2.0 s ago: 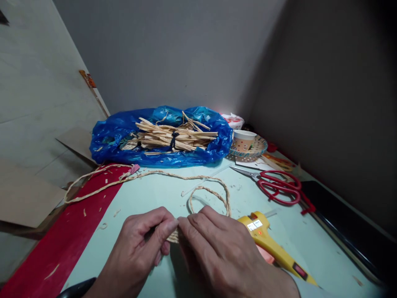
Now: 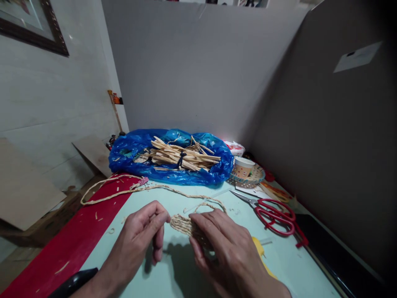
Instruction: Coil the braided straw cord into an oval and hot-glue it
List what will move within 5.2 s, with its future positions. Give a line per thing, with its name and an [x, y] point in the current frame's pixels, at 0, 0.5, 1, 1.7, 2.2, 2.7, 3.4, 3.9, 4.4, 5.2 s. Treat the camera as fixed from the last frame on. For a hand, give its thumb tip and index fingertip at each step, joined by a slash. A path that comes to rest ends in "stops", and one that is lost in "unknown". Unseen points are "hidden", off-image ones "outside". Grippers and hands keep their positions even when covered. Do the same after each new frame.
braided straw cord coiled into an oval: [185, 226] [192, 217] [209, 194] [217, 185] [216, 185] [218, 184] [215, 187] [215, 186] [216, 189] [215, 205]
translucent glue stick: hidden hidden hidden [192, 253] [191, 246] [177, 214] [179, 196] [181, 193] [161, 169] [249, 149]
left hand: [170, 210]/[166, 229] [164, 214]/[176, 218] [186, 234]/[194, 212] [180, 253]/[186, 264] [185, 285]/[198, 255] [167, 233]/[174, 244] [169, 201]/[169, 191] [171, 196]/[170, 190] [128, 157]/[133, 162] [248, 150]/[245, 147]
right hand: [196, 234]/[187, 223] [204, 222]/[196, 216] [218, 201]/[211, 196] [224, 195]/[219, 193] [222, 195]/[218, 191] [224, 194]/[219, 190] [223, 198]/[218, 193] [224, 197]/[217, 190] [226, 201]/[218, 192] [223, 221]/[216, 199]

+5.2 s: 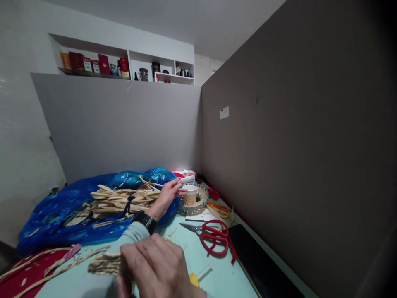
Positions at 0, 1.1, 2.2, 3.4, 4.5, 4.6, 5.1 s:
braided straw cord coiled into an oval: [110, 265] [100, 296] [102, 295] outside outside outside outside
left hand: [185, 181]/[185, 177] [92, 285]/outside [78, 273]/[88, 249] [103, 296]/outside [86, 279]/[81, 283] [89, 277]/[92, 270] [107, 283]/outside
right hand: [116, 280]/[115, 256] outside/[98, 288] outside/[103, 289] outside outside outside outside/[115, 289]

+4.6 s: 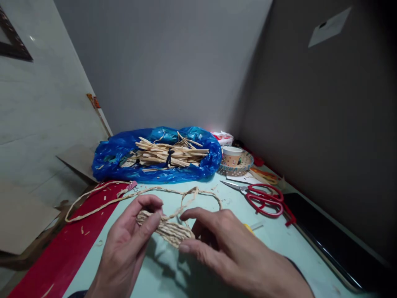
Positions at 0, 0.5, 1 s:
braided straw cord coiled into an oval: [167, 229] [180, 228] [190, 247]
left hand: [163, 207]/[161, 202] [174, 214]/[174, 226] [187, 229]/[183, 249]
right hand: [182, 238]/[182, 230] [186, 240]/[179, 219] [184, 222]/[190, 239]

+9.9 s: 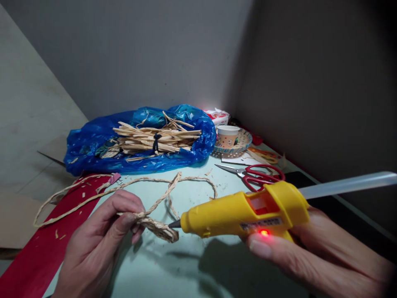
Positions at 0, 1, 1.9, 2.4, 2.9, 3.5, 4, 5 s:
braided straw cord coiled into an oval: [155, 226] [153, 224] [150, 222] [148, 219] [148, 218] [146, 215] [137, 199] [166, 246]
yellow hot glue gun: [252, 214] [256, 213] [257, 213] [258, 212] [257, 211] [256, 212] [228, 226] [190, 246]
left hand: [140, 215]/[140, 218] [136, 212]/[135, 216] [135, 209]/[134, 213] [134, 206]/[133, 210] [136, 206]/[132, 209] [137, 202]/[131, 206] [134, 191]/[128, 194] [151, 220]/[158, 231]
right hand: [248, 242]/[224, 211] [253, 248]/[243, 238] [251, 240]/[225, 207] [250, 238]/[232, 226] [255, 241]/[235, 227] [251, 240]/[231, 225] unknown

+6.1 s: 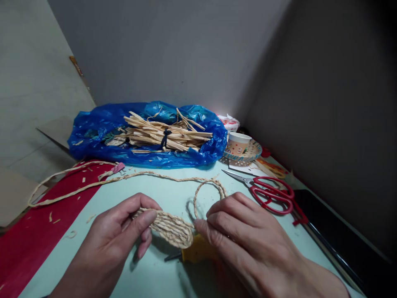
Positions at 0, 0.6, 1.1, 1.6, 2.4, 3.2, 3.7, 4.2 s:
braided straw cord coiled into an oval: [166, 227] [166, 226] [165, 228] [162, 223] [165, 220] [173, 244] [176, 249] [174, 265]
left hand: [159, 208]/[159, 219] [162, 206]/[159, 219] [162, 206]/[157, 220] [161, 205]/[158, 216] [159, 205]/[162, 204] [174, 227]/[182, 235] [182, 236]/[180, 261] [185, 238]/[171, 279]
right hand: [208, 234]/[197, 241] [207, 234]/[197, 236] [204, 238]/[199, 247] [195, 237]/[190, 229] [193, 224]/[194, 221] [205, 235]/[197, 242] [197, 246]/[190, 239] [187, 269]/[184, 251]

